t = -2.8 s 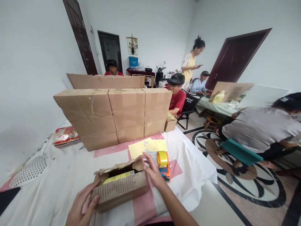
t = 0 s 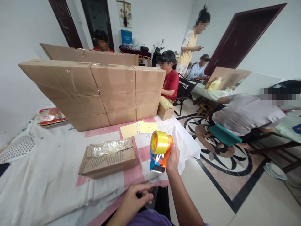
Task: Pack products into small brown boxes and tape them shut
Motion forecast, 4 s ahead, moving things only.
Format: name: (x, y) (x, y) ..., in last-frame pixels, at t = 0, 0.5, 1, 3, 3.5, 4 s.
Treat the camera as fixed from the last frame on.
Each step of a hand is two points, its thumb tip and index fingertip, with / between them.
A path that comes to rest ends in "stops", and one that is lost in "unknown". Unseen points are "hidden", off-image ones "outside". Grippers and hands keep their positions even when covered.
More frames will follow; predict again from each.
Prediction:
blue and orange tape dispenser with yellow roll: (160, 151) (150, 149) (140, 163) (192, 188) (170, 139) (164, 136)
left hand: (153, 193)/(155, 185) (122, 181)/(123, 173) (140, 170)/(134, 139) unknown
right hand: (174, 142)/(167, 142) (163, 141)/(157, 149) (146, 161)/(135, 156) (203, 180)/(197, 196) (175, 131)/(169, 133) (157, 141)/(157, 142)

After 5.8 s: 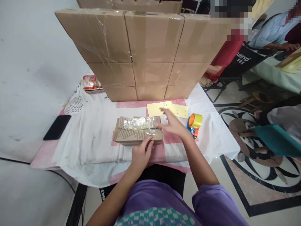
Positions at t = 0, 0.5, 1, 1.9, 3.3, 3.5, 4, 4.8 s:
small brown box with printed text: (138, 130) (159, 118) (226, 91) (203, 94) stops
small brown box with tape-covered flaps: hidden hidden hidden hidden (79, 49) (35, 44) (96, 110) (136, 125)
left hand: (152, 143)/(152, 137) (152, 144)/(151, 142) (164, 145)/(164, 141) (145, 135)/(145, 134) (89, 61)/(86, 61) (45, 60)/(39, 57) (80, 114)/(84, 106) (123, 126)/(128, 112)
right hand: (156, 126)/(159, 109) (170, 139)/(186, 122) (220, 105)/(243, 100) (180, 103)/(180, 102) (142, 128)/(143, 130) (142, 127)/(143, 130) (131, 120)/(129, 106) (140, 134)/(135, 125)

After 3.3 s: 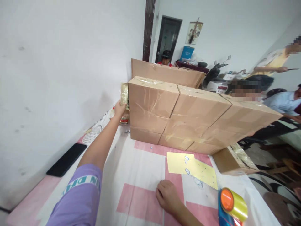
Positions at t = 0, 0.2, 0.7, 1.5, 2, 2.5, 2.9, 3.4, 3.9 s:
small brown box with tape-covered flaps: (124, 94) (98, 90) (124, 163) (158, 189) (157, 188) (155, 193) (150, 183) (152, 185) (154, 187)
left hand: (127, 103)/(125, 102) (98, 102)/(94, 98) (110, 177)/(113, 159) (146, 198)/(156, 175) (150, 189)/(153, 177) (144, 161)/(144, 163) (148, 158)/(150, 155) (140, 172)/(141, 156) (130, 176)/(128, 170)
right hand: (159, 189)/(160, 195) (159, 188)/(160, 194) (161, 195)/(163, 174) (162, 214)/(159, 196) (163, 222)/(162, 195) outside (168, 201)/(166, 183) (174, 190)/(172, 190) (180, 194)/(181, 198)

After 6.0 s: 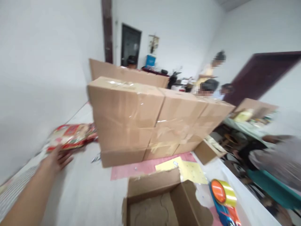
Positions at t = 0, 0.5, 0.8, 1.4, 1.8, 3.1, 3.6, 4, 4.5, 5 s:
small brown box with tape-covered flaps: (160, 204) (154, 207) (151, 209) (158, 213) (166, 223) (164, 218) (174, 222) outside outside outside
red rice cracker bag: (71, 136) (100, 156) (120, 171) (173, 210) outside outside outside outside hidden hidden

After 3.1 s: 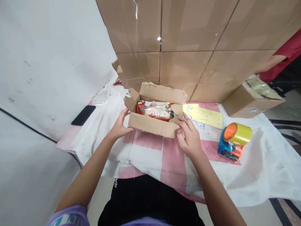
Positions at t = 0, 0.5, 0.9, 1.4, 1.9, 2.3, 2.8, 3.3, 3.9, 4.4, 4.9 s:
blue and orange tape dispenser with yellow roll: (234, 141) (234, 141) (234, 141) (234, 141) (234, 141) (234, 141) (233, 145) (223, 155) (211, 163) (229, 170) (235, 173)
small brown box with tape-covered flaps: (155, 114) (160, 115) (160, 119) (162, 119) (162, 120) (161, 120) (158, 121) (159, 126) (155, 126) stops
left hand: (138, 131)/(132, 109) (133, 114)/(131, 110) (134, 113)/(131, 110) (147, 120)/(144, 106) (157, 127)/(156, 113) (151, 126)/(154, 115) (151, 128)/(151, 120) (149, 132)/(152, 124) (211, 196)/(214, 200) (202, 215)/(200, 214) (209, 224)/(201, 199)
right hand: (177, 131)/(172, 124) (183, 108)/(187, 96) (186, 112)/(182, 111) (185, 110)/(183, 110) (180, 114)/(180, 107) (258, 133)/(286, 132) (245, 145)/(238, 139) (255, 165)/(235, 152) (252, 188)/(220, 164) outside/(268, 179) outside/(277, 183)

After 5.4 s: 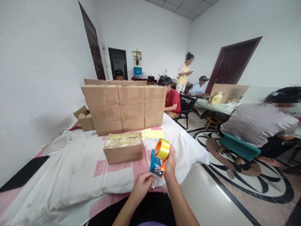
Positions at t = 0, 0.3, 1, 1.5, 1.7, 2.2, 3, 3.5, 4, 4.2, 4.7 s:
blue and orange tape dispenser with yellow roll: (159, 158) (169, 163) (161, 165) (157, 164) (156, 165) (152, 162) (158, 160) (154, 159) (156, 159) (158, 161) (166, 173)
left hand: (157, 175)/(156, 184) (160, 187)/(160, 199) (153, 182)/(151, 193) (146, 181)/(147, 193) (145, 180)/(145, 194) (143, 177)/(142, 191) (143, 174)/(142, 191) unknown
right hand: (171, 148)/(166, 148) (179, 157)/(171, 156) (171, 158)/(164, 157) (163, 156)/(158, 156) (162, 156)/(158, 156) (158, 150)/(155, 151) unknown

